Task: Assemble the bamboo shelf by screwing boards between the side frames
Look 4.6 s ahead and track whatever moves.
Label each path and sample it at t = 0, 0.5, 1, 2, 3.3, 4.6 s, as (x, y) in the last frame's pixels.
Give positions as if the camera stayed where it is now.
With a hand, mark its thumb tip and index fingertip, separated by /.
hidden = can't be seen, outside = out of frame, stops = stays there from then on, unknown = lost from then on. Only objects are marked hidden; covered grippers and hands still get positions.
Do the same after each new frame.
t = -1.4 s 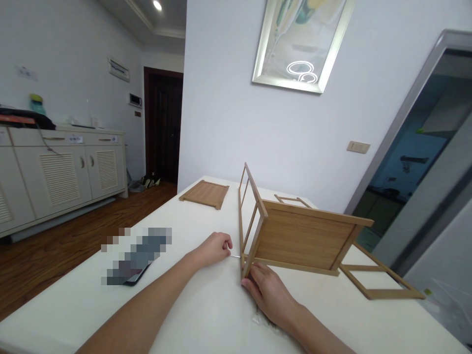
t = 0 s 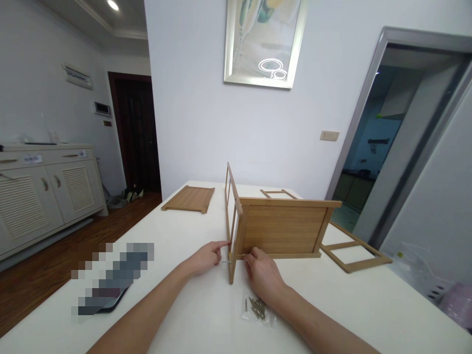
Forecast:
metal hex key: (225, 262) (224, 259) (218, 224) (229, 197) stops
left hand: (216, 261)/(231, 245) (216, 259)/(232, 249) (216, 225)/(210, 217) (219, 193)/(225, 195) (224, 193)/(223, 195) (225, 197)/(223, 195)
right hand: (250, 261)/(246, 265) (249, 266)/(234, 253) (246, 264)/(237, 256) (247, 265)/(236, 257) (239, 276)/(231, 267) (237, 277)/(231, 265)

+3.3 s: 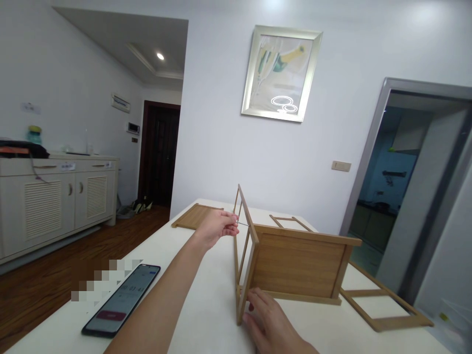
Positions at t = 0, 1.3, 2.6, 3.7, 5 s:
metal hex key: (242, 223) (242, 225) (240, 226) (227, 286) (227, 287)
left hand: (240, 219)/(239, 220) (241, 223)/(238, 221) (232, 216)/(233, 222) (222, 283)/(221, 279) (219, 286)/(219, 279)
right hand: (249, 315)/(241, 302) (246, 316)/(241, 301) (238, 312)/(235, 308) (241, 316)/(237, 307) (241, 316)/(238, 310)

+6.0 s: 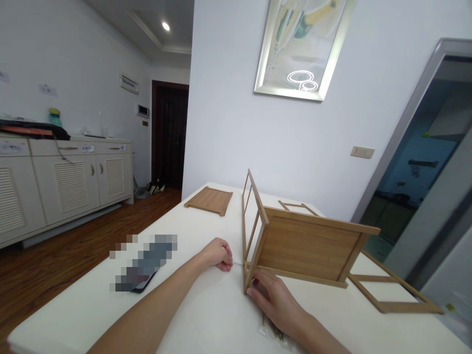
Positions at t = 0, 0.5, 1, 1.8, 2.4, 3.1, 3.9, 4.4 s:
left hand: (234, 262)/(230, 255) (237, 262)/(232, 255) (236, 264)/(232, 256) (232, 261)/(231, 260) (231, 261)/(233, 264) stops

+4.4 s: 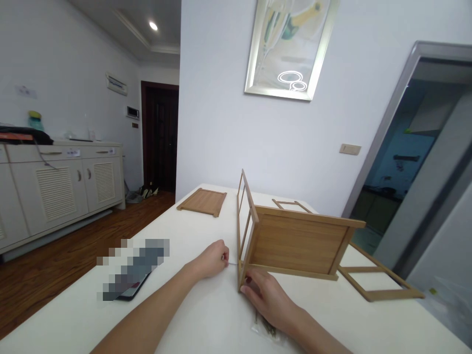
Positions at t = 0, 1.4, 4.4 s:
metal hex key: (232, 264) (291, 325) (301, 332)
bamboo side frame: (246, 222) (256, 215) (224, 216)
bamboo shelf board: (299, 243) (299, 243) (256, 242)
bamboo side frame: (361, 265) (361, 265) (335, 243)
left hand: (224, 261)/(227, 264) (278, 335)/(271, 319) (206, 280)/(204, 272)
right hand: (245, 286)/(243, 285) (302, 337)/(292, 333) (417, 277)/(426, 279)

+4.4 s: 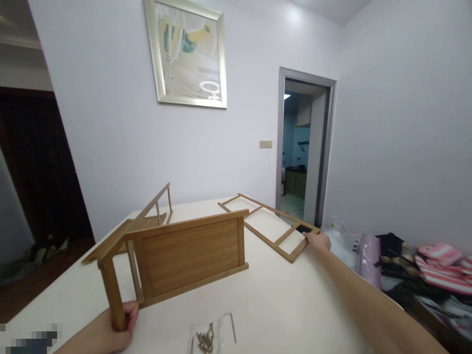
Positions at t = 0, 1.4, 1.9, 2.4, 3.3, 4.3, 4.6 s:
bamboo side frame: (144, 246) (142, 243) (143, 237) (155, 227) (169, 228) (207, 208) (204, 205)
bamboo shelf board: (192, 256) (194, 253) (188, 252) (198, 248) (199, 256) (201, 250) (188, 250)
bamboo side frame: (265, 222) (245, 226) (244, 225) (252, 222) (257, 219) (257, 229) (247, 233)
left hand: (127, 338)/(124, 330) (127, 334)/(126, 326) (133, 316)/(127, 309) (189, 259)/(179, 261) (237, 221)/(236, 227) (209, 211)/(198, 223) (196, 211)/(193, 221)
right hand: (307, 226)/(311, 224) (264, 256)/(263, 247) (261, 260)/(260, 262) (268, 257)/(266, 259) (271, 261)/(267, 262) (255, 283)/(253, 279) (246, 293)/(239, 282)

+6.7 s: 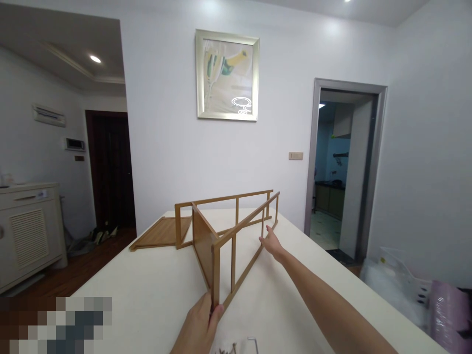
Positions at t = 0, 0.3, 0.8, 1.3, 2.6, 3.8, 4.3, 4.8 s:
bamboo side frame: (249, 243) (250, 244) (254, 246) (260, 250) (259, 255) (257, 256) (257, 252) (259, 252)
left hand: (220, 303)/(223, 303) (220, 305)/(223, 300) (201, 296)/(198, 305) (196, 307)/(193, 312) (190, 326)/(190, 319) (190, 330)/(188, 324) stops
right hand: (260, 230)/(263, 227) (260, 229)/(262, 228) (273, 235)/(274, 236) (277, 238)/(278, 237) (277, 257)/(281, 253) outside unknown

